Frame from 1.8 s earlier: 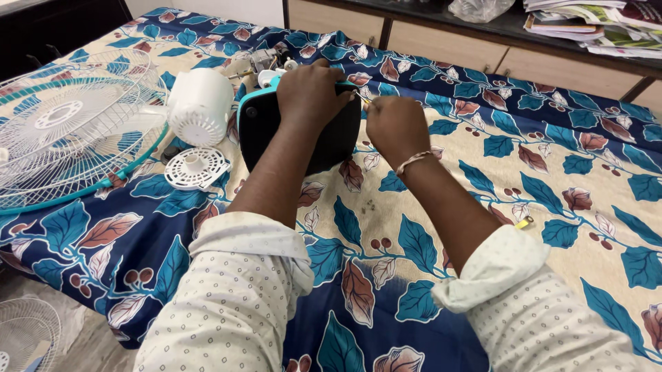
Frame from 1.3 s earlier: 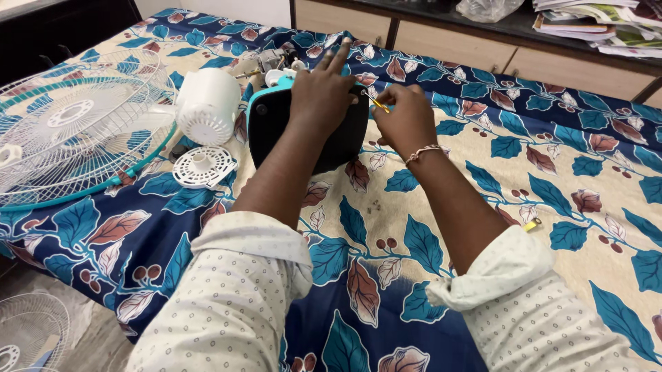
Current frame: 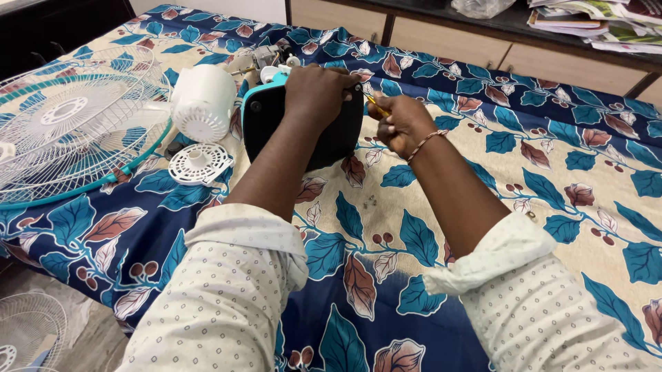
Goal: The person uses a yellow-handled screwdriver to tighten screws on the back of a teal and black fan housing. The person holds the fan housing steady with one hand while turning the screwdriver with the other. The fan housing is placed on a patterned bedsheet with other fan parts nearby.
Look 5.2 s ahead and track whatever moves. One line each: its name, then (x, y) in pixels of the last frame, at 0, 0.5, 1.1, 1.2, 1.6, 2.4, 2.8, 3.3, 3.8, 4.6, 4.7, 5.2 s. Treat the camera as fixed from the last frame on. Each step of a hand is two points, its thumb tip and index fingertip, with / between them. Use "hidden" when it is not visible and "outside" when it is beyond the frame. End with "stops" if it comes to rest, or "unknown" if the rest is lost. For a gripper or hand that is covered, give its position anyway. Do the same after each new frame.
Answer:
yellow-handled screwdriver: (379, 107) (365, 99) (371, 100) (370, 100) (368, 98) (369, 96) (374, 110) (387, 147) (383, 160) stops
teal fan body with black base and motor: (296, 120) (294, 120) (298, 121) (298, 121) (297, 120) (298, 120) (297, 118) (299, 116) (304, 118) (309, 115) (315, 113) (331, 96)
left hand: (351, 96)/(359, 80) (348, 96)/(356, 79) (351, 97)/(360, 78) (352, 97)/(360, 78) (351, 97)/(358, 79) (352, 95)/(359, 78) (352, 96)/(358, 79) (344, 95)/(353, 68) (279, 120)/(253, 85) (281, 149)/(263, 130) (286, 152)/(270, 128) (316, 141)/(302, 114)
right hand: (374, 91)/(372, 103) (367, 102)/(374, 104) (370, 103)/(376, 98) (374, 102)/(376, 99) (373, 96)/(375, 100) (370, 99)/(373, 102) (372, 97)/(369, 103) (380, 150)/(384, 138) (382, 166)/(380, 150) (376, 164)/(376, 151) stops

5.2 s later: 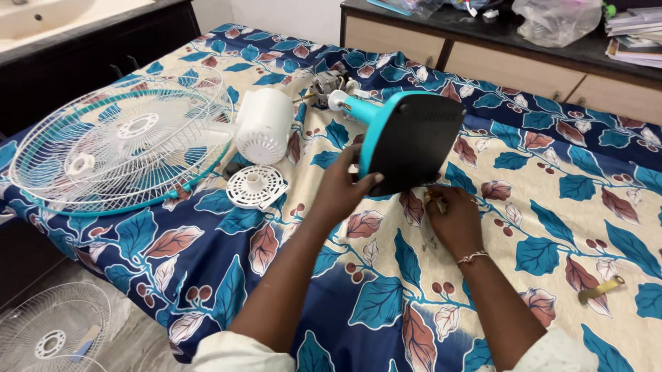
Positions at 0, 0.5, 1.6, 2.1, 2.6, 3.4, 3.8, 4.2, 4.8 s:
teal fan body with black base and motor: (398, 132) (411, 126) (426, 118) (464, 119) (495, 103) (489, 136) (490, 133) (498, 133) (500, 133)
left hand: (378, 177)/(366, 148) (395, 189)/(386, 155) (347, 157)/(353, 154) (340, 156)/(339, 151) (340, 158)/(320, 146) (335, 146)/(332, 138) (350, 147)/(350, 135) (421, 123)/(437, 101) (424, 128)/(438, 121)
right hand: (430, 201)/(430, 190) (426, 200)/(442, 184) (390, 92)/(390, 99) (425, 98)/(424, 106) (453, 80)/(443, 86) (447, 127)/(443, 131) (444, 125)/(436, 130) (451, 124)/(441, 130) (453, 126)/(443, 132)

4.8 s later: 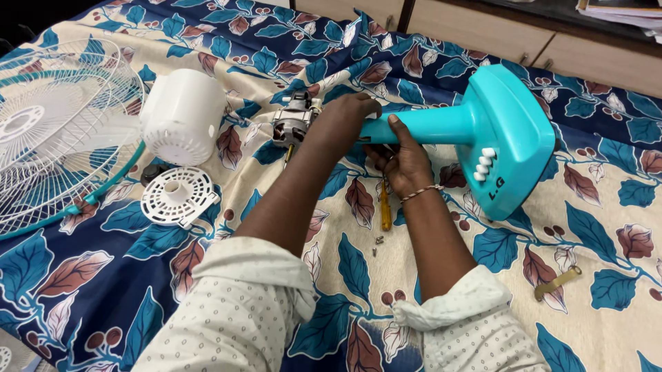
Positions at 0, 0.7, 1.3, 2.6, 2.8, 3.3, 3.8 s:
teal fan body with black base and motor: (447, 125) (448, 125) (449, 123) (437, 130) (437, 126) (434, 124) (429, 116)
round white perforated motor plate: (178, 196) (178, 196) (178, 196) (185, 196) (190, 191) (276, 143) (282, 146)
left hand: (360, 123)/(376, 113) (383, 109)/(350, 106) (372, 109)/(342, 96) (173, 197)/(157, 187) (177, 190)/(169, 185) (271, 143)/(246, 144) (279, 151)/(255, 150)
right hand: (392, 120)/(387, 123) (395, 117)/(384, 121) (394, 117)/(385, 119) (398, 115)/(381, 131) (399, 114)/(379, 133) (397, 111)/(377, 148) (360, 119)/(358, 153)

